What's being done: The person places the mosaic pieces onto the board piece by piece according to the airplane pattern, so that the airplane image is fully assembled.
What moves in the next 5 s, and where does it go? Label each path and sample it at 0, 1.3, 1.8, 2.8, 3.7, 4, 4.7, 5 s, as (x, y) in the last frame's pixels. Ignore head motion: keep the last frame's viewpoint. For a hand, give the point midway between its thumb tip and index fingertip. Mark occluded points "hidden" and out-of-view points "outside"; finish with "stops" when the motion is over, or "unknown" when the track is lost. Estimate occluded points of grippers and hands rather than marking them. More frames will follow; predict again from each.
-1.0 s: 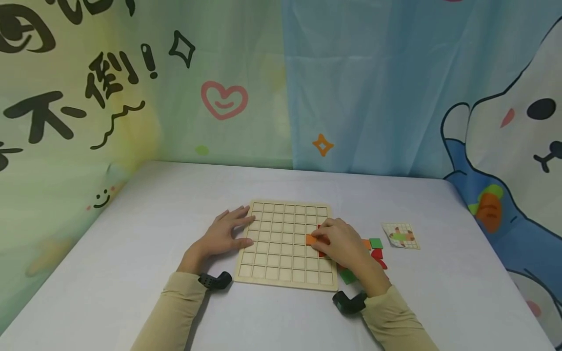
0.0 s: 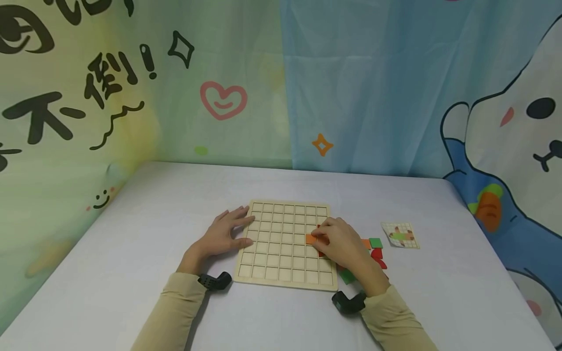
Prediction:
right hand: (318, 237) (320, 237) (319, 239) (320, 236) (371, 237) (372, 242) stops

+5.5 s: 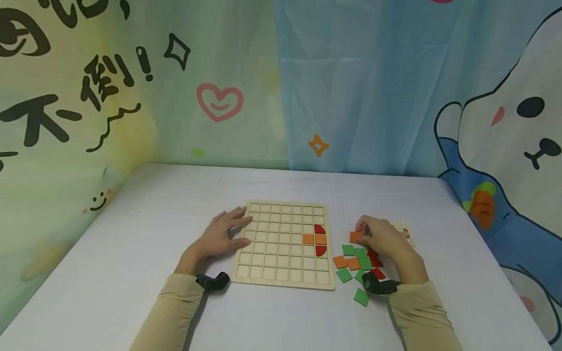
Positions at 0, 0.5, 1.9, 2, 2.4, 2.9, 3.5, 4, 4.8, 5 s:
orange square tile: (356, 237) (351, 234) (319, 239) (317, 240) (311, 246) (308, 249) stops
right hand: (361, 235) (357, 230) (326, 236) (324, 237) (319, 241) (316, 243) (314, 249) stops

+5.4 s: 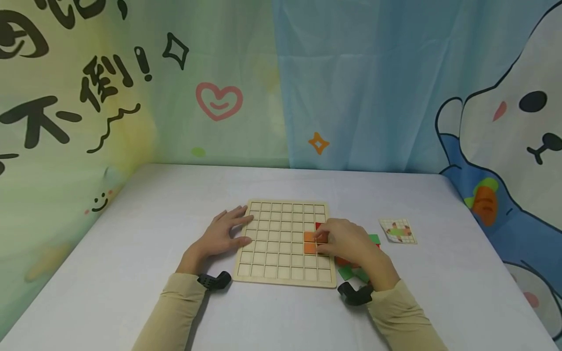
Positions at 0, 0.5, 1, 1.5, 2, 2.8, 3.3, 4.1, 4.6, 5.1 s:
green square tile: (374, 239) (374, 239) (374, 239) (373, 239) (372, 239) (367, 231) (356, 229) (336, 219) (315, 222) (304, 227)
right hand: (321, 243) (341, 239) (368, 237) (379, 237) (381, 238) (373, 231) (363, 225) (345, 217) (325, 221) (314, 225)

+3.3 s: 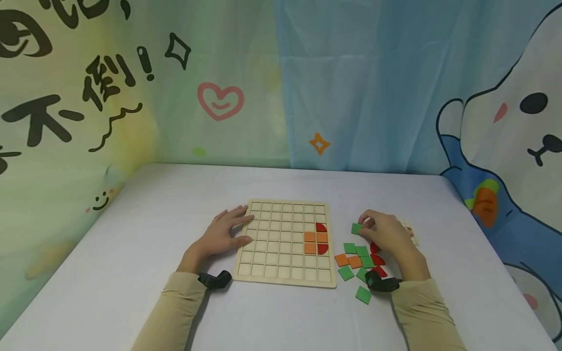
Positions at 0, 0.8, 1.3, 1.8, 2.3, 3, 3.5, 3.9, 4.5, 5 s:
green square tile: (357, 229) (336, 219) (315, 222) (304, 227) (300, 234) stops
right hand: (363, 226) (345, 218) (326, 221) (314, 225) (310, 232) stops

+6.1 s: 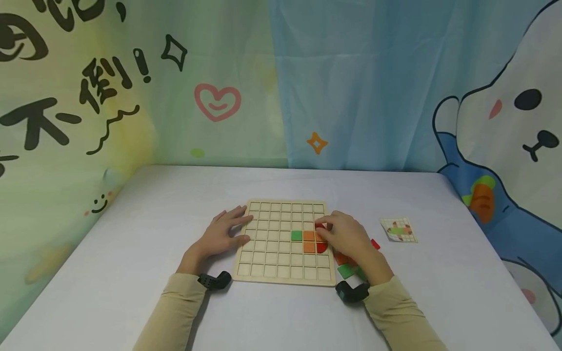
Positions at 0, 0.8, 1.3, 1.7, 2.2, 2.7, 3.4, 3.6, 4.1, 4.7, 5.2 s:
green square tile: hidden (347, 246) (340, 238) (337, 235) (337, 233) (329, 229) (307, 239) (303, 242) (299, 246) stops
right hand: (321, 226) (353, 241) (345, 236) (343, 234) (343, 232) (335, 229) (313, 238) (309, 240) (305, 246) stops

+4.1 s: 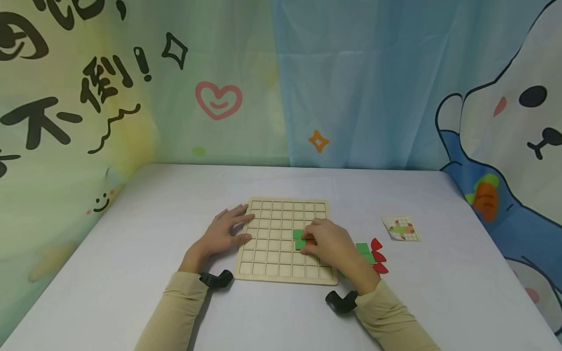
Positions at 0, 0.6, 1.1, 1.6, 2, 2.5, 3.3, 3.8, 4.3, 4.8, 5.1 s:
green square tile: (362, 248) (362, 248) (362, 248) (362, 248) (362, 248) (362, 248) (362, 247) (349, 237) (348, 237) (348, 237) (345, 233)
right hand: (307, 245) (305, 245) (304, 245) (305, 244) (304, 238) (306, 237) (363, 242) (352, 235) stops

